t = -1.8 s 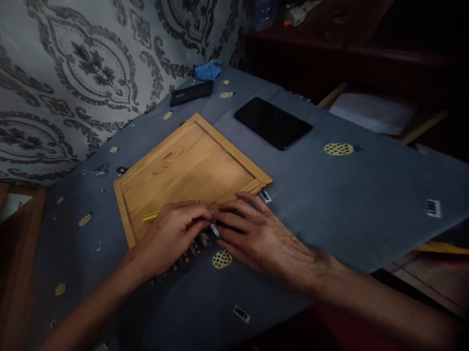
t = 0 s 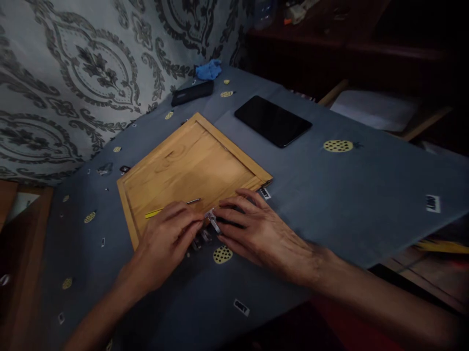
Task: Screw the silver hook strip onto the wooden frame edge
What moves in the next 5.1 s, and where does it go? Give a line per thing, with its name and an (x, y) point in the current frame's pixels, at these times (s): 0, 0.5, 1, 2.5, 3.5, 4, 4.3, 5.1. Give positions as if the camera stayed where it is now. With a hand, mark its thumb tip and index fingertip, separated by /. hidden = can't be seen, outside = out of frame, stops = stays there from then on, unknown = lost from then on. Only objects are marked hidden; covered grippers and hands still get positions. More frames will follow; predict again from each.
left hand: (200, 222)/(207, 222) (203, 231)/(212, 225) (207, 219)/(212, 220) (207, 217)/(211, 221) (109, 237)/(108, 230) (116, 237)/(106, 227) (119, 237)/(109, 227) (160, 228)/(155, 213)
right hand: (218, 230)/(211, 228) (218, 229)/(209, 227) (217, 231)/(213, 230) (217, 232)/(213, 231) (214, 238)/(211, 235) (210, 236)/(200, 220) unknown

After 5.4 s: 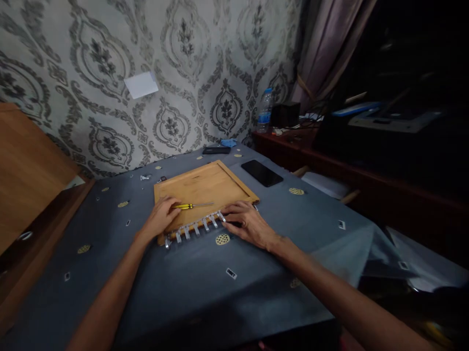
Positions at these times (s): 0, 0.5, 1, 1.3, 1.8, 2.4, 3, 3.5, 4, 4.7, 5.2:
yellow and black screwdriver: (191, 206) (191, 206) (189, 204) (186, 200) (199, 180) (208, 183) (213, 183) (216, 181) (221, 179) (219, 180) (216, 176)
left hand: (182, 209)/(181, 201) (180, 211)/(179, 204) (180, 210)/(177, 206) (176, 203)/(174, 203) (185, 184)/(186, 182) (200, 192)/(204, 185) (211, 190)/(210, 188) (219, 187)/(219, 184) (219, 185)/(227, 181) (220, 184)/(229, 183) (212, 181)/(217, 177)

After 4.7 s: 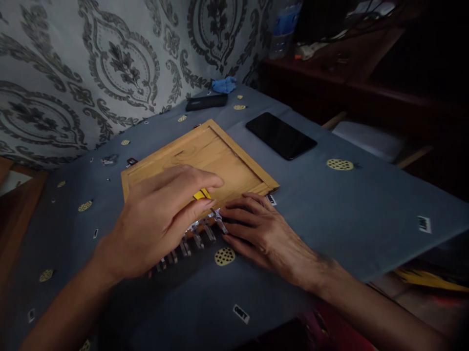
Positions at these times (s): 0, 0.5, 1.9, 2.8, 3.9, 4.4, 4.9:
yellow and black screwdriver: (204, 195) (192, 195) (201, 193) (179, 187) (198, 196) (204, 193) (199, 194)
left hand: (209, 194)/(228, 190) (190, 191)/(200, 181) (206, 190)/(214, 174) (178, 187)/(181, 163) (189, 186)/(198, 179) (195, 185)/(207, 173) (187, 186)/(197, 170)

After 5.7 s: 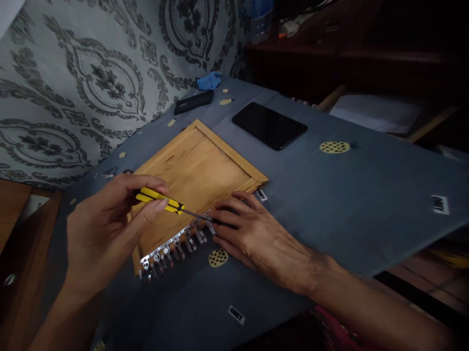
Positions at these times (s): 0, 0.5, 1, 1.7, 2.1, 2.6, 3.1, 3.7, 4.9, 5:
yellow and black screwdriver: (171, 205) (173, 206) (167, 216) (158, 225) (158, 226) (153, 228) (167, 203) (176, 205) (182, 200) (183, 200)
left hand: (162, 197)/(167, 188) (163, 198)/(168, 190) (164, 211)/(169, 199) (160, 226)/(154, 215) (163, 230)/(158, 214) (157, 226)/(157, 213) (172, 203)/(171, 181) (178, 203)/(177, 187) (178, 200)/(189, 180) (177, 200)/(185, 174)
right hand: (211, 230)/(209, 231) (211, 231)/(208, 232) (211, 238)/(207, 237) (209, 239)/(205, 233) (207, 240)/(203, 234) (208, 240)/(205, 235) (210, 233)/(207, 235) stops

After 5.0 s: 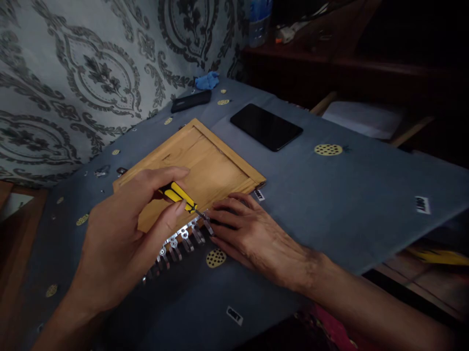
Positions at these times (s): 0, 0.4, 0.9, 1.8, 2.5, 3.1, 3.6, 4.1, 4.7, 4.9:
yellow and black screwdriver: (183, 199) (182, 202) (174, 205) (177, 205) (177, 206) (180, 206) (184, 203) (182, 205) (178, 207) (171, 207)
left hand: (177, 199)/(187, 172) (177, 201)/(184, 177) (164, 203)/(165, 180) (173, 206)/(172, 181) (169, 207)/(171, 185) (171, 204)/(178, 184) (175, 204)/(182, 176) unknown

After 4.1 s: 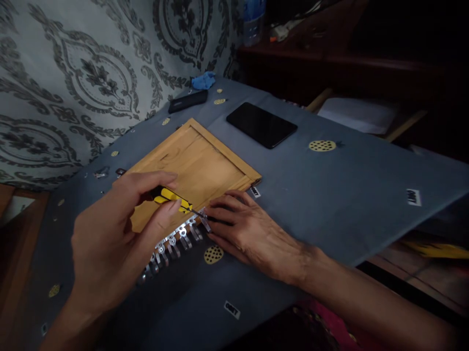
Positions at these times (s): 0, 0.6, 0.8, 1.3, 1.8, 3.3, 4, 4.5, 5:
yellow and black screwdriver: (176, 201) (173, 203) (166, 203) (175, 205) (177, 207) (167, 203) (172, 204) hidden hidden

